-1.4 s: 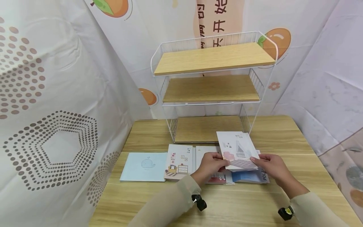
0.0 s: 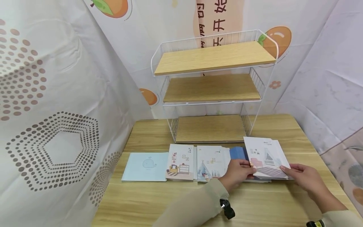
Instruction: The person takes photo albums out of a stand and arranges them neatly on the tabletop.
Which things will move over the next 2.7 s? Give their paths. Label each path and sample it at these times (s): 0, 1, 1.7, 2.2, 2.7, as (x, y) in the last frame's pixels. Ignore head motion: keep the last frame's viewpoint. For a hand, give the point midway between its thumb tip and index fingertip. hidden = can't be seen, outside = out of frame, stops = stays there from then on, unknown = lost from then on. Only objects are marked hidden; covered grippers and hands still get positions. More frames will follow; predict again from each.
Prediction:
white album with pink tent illustration: (267, 158) (284, 164) (289, 164) (287, 163) hidden
left hand: (256, 171) (271, 177) (278, 176) (277, 177) unknown
right hand: (288, 168) (305, 174) (311, 175) (309, 176) unknown

